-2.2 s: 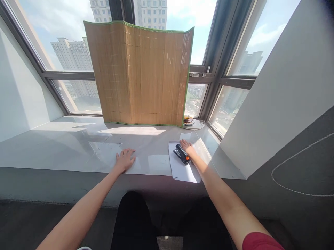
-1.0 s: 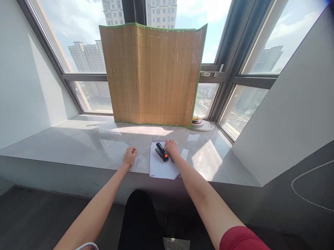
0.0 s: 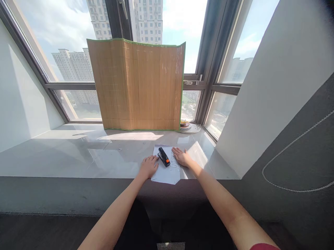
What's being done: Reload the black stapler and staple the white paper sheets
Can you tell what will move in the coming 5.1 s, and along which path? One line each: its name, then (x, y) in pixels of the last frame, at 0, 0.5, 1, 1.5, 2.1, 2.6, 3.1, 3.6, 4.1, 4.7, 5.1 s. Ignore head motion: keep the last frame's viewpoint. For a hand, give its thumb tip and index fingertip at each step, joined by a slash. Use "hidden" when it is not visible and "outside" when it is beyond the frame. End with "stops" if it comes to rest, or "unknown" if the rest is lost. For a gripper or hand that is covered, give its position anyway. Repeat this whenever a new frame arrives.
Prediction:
black stapler with orange button: (164, 157) (163, 155) (165, 158) (166, 157) (165, 157) (158, 159) (156, 161) (159, 159) (167, 158) stops
left hand: (157, 163)/(159, 158) (156, 162)/(157, 158) (156, 163)/(156, 159) (152, 163)/(155, 155) (151, 163)/(152, 153) (153, 161)/(148, 151) (150, 156)/(148, 154) (151, 157)/(150, 155) (154, 159)/(153, 160) (154, 160)/(153, 159) (151, 156)/(153, 163)
right hand: (175, 154)/(172, 150) (163, 159)/(164, 153) (171, 158)/(167, 154) (175, 153)/(170, 153) (168, 156)/(167, 152) (163, 160)/(157, 158) (160, 163)/(153, 163) (164, 162)/(157, 158) (166, 160)/(168, 157) (155, 162)/(155, 164) (183, 150)/(182, 151)

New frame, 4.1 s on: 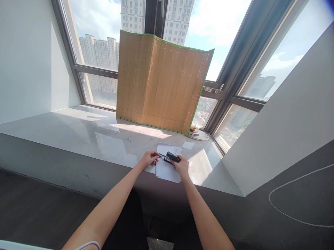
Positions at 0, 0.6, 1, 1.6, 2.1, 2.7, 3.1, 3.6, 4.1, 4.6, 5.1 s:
left hand: (161, 156)/(159, 156) (161, 156)/(159, 156) (159, 152)/(159, 159) (159, 153)/(158, 159) (154, 142)/(154, 139) (147, 149)/(151, 146) (151, 151)/(155, 150) (154, 152)/(156, 152) (156, 152)/(161, 151) (156, 153)/(162, 151) (161, 154)/(163, 154)
right hand: (172, 160)/(173, 157) (161, 159)/(161, 161) (190, 154)/(188, 155) (191, 149)/(192, 148) (191, 156)/(189, 155) (191, 156)/(190, 155) (191, 156)/(190, 154) (192, 155)/(190, 154) (192, 156)/(190, 155) (173, 163)/(174, 155) (174, 163)/(175, 159)

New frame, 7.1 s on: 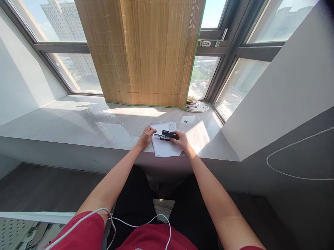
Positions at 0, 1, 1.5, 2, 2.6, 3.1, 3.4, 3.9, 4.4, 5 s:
black stapler with orange button: (169, 135) (169, 135) (169, 136) (169, 136) (170, 135) (171, 137) (167, 141) (169, 139) (189, 141) (190, 143)
white paper sheets: (166, 140) (166, 140) (166, 140) (166, 140) (166, 140) (166, 140) (166, 140) (170, 139) (190, 140) (190, 142)
left hand: (154, 132)/(158, 132) (155, 133)/(157, 133) (156, 134)/(158, 135) (156, 135)/(159, 134) (156, 135)/(156, 136) (156, 137)/(157, 133) (157, 140)/(159, 136) (153, 133)/(156, 136) (151, 133)/(153, 136) (119, 134)/(120, 136)
right hand: (170, 138)/(171, 135) (171, 138)/(170, 135) (171, 138)/(170, 135) (171, 138)/(170, 135) (173, 137)/(171, 134) (173, 139)/(172, 135) (169, 142)/(168, 138) (172, 142)/(171, 138) (192, 142)/(190, 139) (185, 128)/(185, 123)

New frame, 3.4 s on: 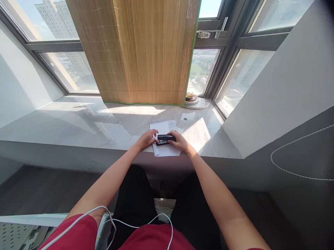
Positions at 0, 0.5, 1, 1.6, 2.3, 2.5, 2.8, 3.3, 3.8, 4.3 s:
black stapler with orange button: (166, 140) (169, 138) (189, 139) (191, 141) (144, 136) (132, 134) (131, 133) (131, 133) (154, 136) (155, 137)
white paper sheets: (165, 139) (169, 138) (190, 138) (189, 140) (145, 137) (136, 136) (135, 136) (139, 136) (158, 137) (158, 138)
left hand: (155, 139)/(158, 135) (152, 132)/(154, 135) (150, 132)/(151, 134) (117, 134)/(118, 136) (117, 134)/(117, 137) (117, 134)/(117, 137) (117, 134)/(117, 137) (117, 134)/(116, 137) (118, 135)/(112, 140) (117, 132)/(113, 138)
right hand: (168, 140)/(167, 137) (171, 140)/(170, 136) (192, 140)/(190, 136) (185, 125)/(185, 121) (144, 123)/(145, 119) (134, 122)/(136, 118) (134, 122)/(136, 118) (141, 122)/(142, 121) (160, 123)/(160, 125) (163, 126)/(163, 128)

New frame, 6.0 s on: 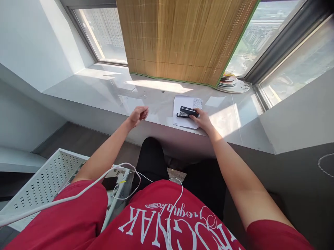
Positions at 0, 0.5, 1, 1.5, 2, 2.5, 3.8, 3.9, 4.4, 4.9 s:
black stapler with orange button: (188, 113) (188, 113) (189, 113) (198, 107) (218, 116) (212, 114) (208, 114) (208, 115) (201, 113) (213, 111)
right hand: (190, 115)/(192, 112) (191, 115)/(193, 112) (190, 116)/(191, 110) (199, 112)/(198, 105) (220, 120)/(218, 115) (216, 118)/(212, 114) (207, 122)/(208, 110) (207, 122)/(207, 110) (205, 119)/(199, 110) (216, 115)/(217, 110)

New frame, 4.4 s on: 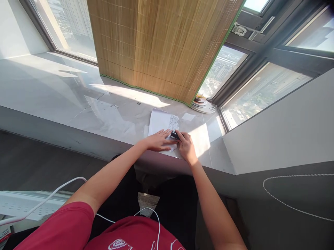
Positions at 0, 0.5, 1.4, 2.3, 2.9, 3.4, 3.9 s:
black stapler with orange button: (176, 136) (188, 134) (165, 119) (166, 116) stops
left hand: (170, 150)/(177, 144) (170, 141)/(174, 137) (153, 126)/(153, 120) (159, 110)/(162, 111) (159, 109)/(162, 111) (158, 108)/(161, 108) (160, 107)/(161, 108)
right hand: (180, 140)/(175, 131) (190, 137)/(191, 132) (166, 122)/(166, 117) (167, 118)/(168, 115) (169, 120)/(170, 117) (176, 115)/(172, 113) (175, 116)/(171, 114)

